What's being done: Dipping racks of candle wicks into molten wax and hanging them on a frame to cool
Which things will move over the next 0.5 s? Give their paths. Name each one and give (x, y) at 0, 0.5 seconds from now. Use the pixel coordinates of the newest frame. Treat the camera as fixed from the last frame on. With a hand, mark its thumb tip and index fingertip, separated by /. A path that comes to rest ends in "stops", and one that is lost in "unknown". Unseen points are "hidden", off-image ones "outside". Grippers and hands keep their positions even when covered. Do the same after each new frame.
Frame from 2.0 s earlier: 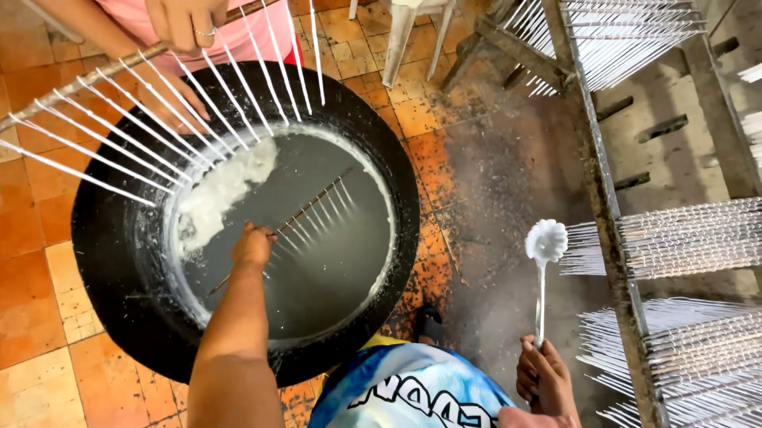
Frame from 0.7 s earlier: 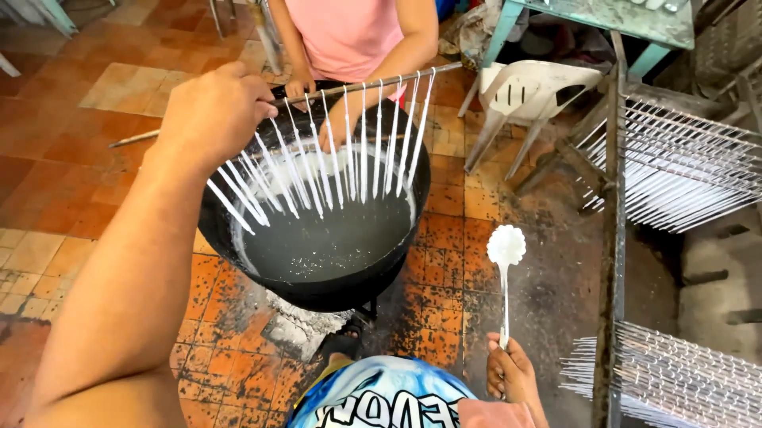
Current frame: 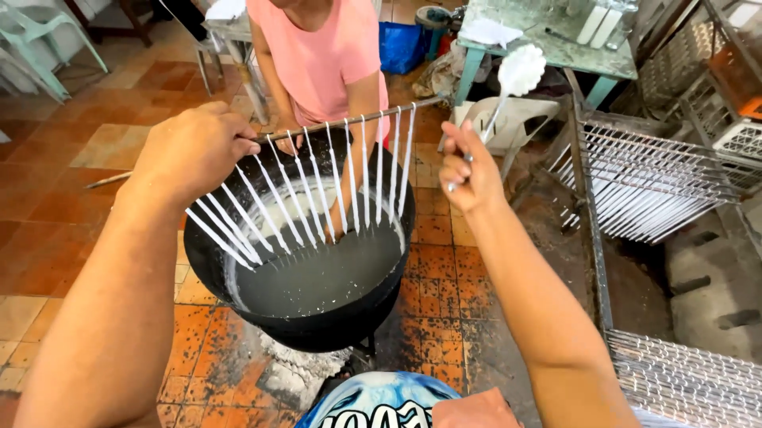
wooden rod with hanging white candles: (286, 157) (269, 156)
wax-coated white ladle: (500, 107) (485, 64)
left hand: (252, 143)/(252, 145) (234, 142)/(233, 135)
right hand: (467, 125)/(446, 129) (440, 88)/(421, 98)

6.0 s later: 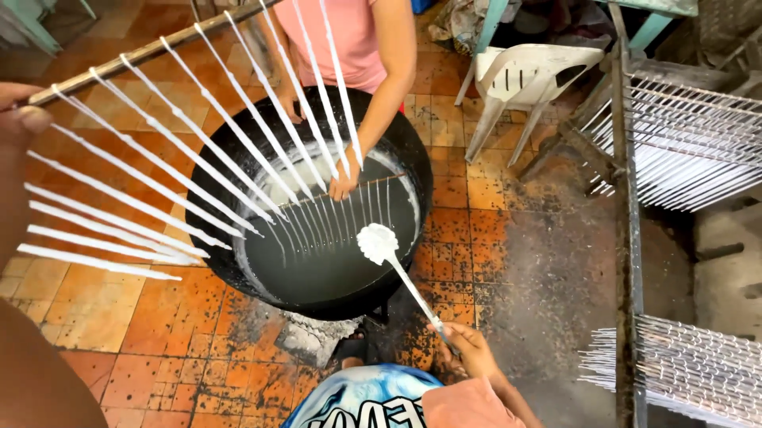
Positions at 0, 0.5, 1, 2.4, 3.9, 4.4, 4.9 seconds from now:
wooden rod with hanging white candles: (167, 107) (223, 134) (281, 190) (322, 222) (175, 38) hidden hidden
wax-coated white ladle: (400, 273) (487, 259) (512, 272) (502, 285) (476, 270) (471, 273) (467, 278)
left hand: (35, 104)/(44, 98) (149, 111)/(152, 101) (257, 188)/(259, 179) (310, 223)/(311, 224) outside unknown
right hand: (446, 330)/(429, 325) (491, 353)/(484, 336) (498, 346)/(494, 346) (468, 354)/(468, 358) (477, 344)/(477, 351) (469, 346)/(468, 350) (462, 355)/(464, 357)

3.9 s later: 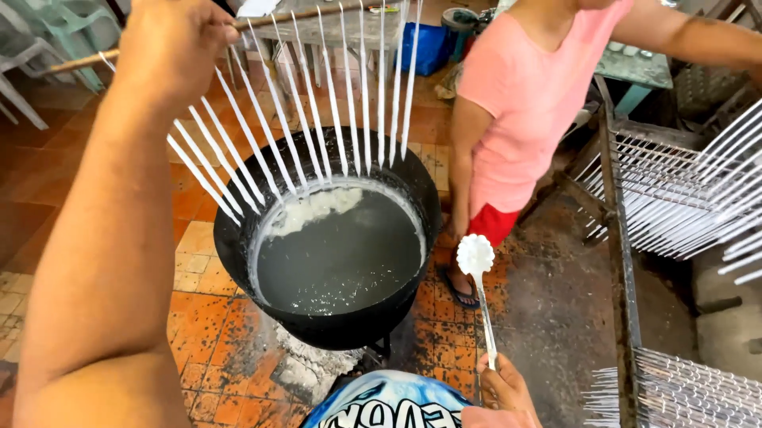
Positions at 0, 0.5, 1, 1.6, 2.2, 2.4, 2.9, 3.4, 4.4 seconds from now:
wooden rod with hanging white candles: (256, 71) hidden hidden (319, 229) (316, 221) (306, 174) (285, 91) (288, 123) (289, 141)
wax-coated white ladle: (481, 291) (476, 294) (472, 301) (473, 310) (481, 302) (484, 294) (481, 287) (482, 227) (405, 50)
right hand: (481, 363)/(481, 370) (474, 364)/(472, 369) (467, 376)/(469, 378) (459, 383)/(460, 383) (465, 376)/(467, 376) (473, 372)/(474, 371) (485, 361)/(481, 362) (493, 292)/(495, 262) (431, 77)/(431, 112)

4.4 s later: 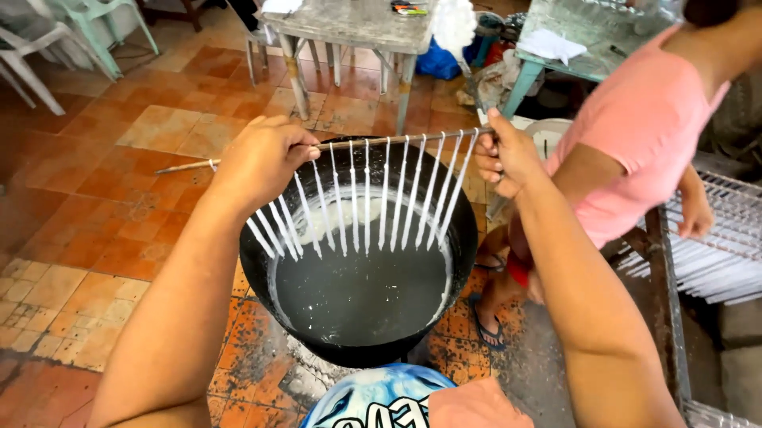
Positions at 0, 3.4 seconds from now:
wax-coated white ladle: (467, 74) (411, 283)
right hand: (493, 105)/(489, 143) (427, 266)/(426, 270)

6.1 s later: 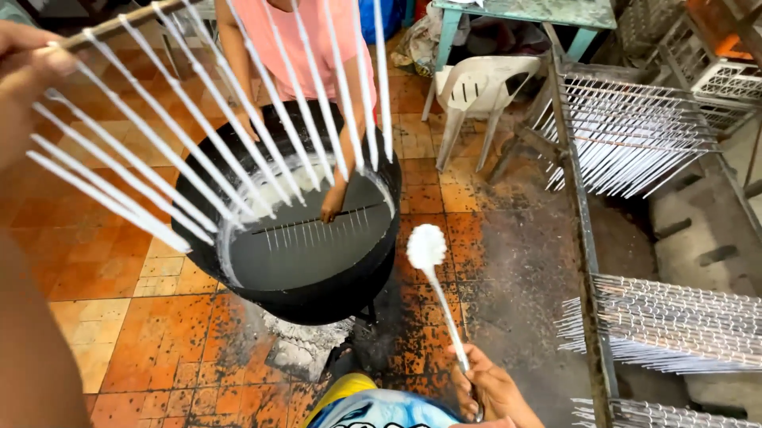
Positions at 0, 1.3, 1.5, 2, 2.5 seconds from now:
wooden rod with hanging white candles: (161, 83) (262, 175) (284, 203) (301, 232) (305, 229)
wax-coated white ladle: (438, 289) (471, 272) (465, 274) (464, 289) (457, 321)
left hand: (67, 55)/(62, 46) (223, 175)/(222, 171) (252, 207)/(252, 206) (281, 235)/(281, 234) (283, 232)/(283, 231)
right hand: (463, 372)/(449, 352) (464, 336)/(458, 316) (458, 340)/(452, 321) (444, 348)/(444, 333) (425, 377)/(429, 363)

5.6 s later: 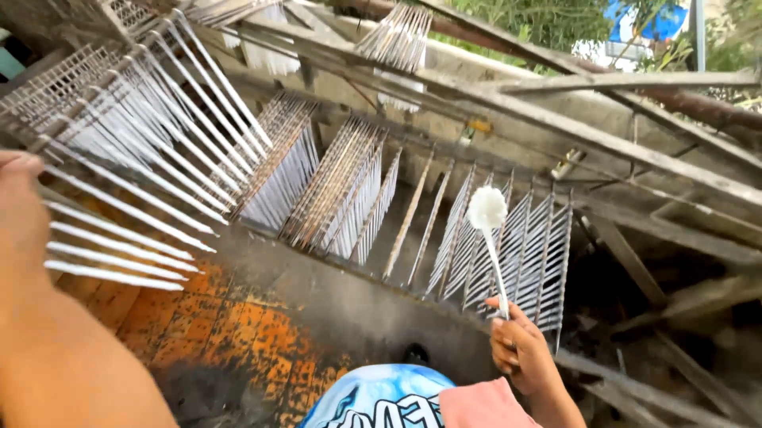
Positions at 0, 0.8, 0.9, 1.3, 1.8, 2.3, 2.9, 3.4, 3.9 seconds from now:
wooden rod with hanging white candles: (125, 155) (265, 102) (270, 108) (287, 155) (295, 169) stops
wax-coated white ladle: (492, 247) (530, 232) (528, 234) (524, 253) (518, 245) (502, 238) (501, 243) (540, 262) (595, 299)
left hand: (50, 147)/(54, 152) (231, 95)/(227, 103) (238, 105)/(235, 112) (279, 171)/(278, 172) (285, 183)/(285, 183) (286, 188)/(283, 187) (277, 178)/(269, 172) (318, 234)/(319, 233) (353, 247)/(348, 251)
right hand: (496, 321)/(487, 302) (527, 289)/(518, 276) (524, 290)/(516, 278) (515, 312)/(512, 298) (512, 307)/(508, 293) (496, 294)/(493, 284) (490, 302)/(488, 290) (528, 324)/(525, 309) (583, 366)/(578, 348)

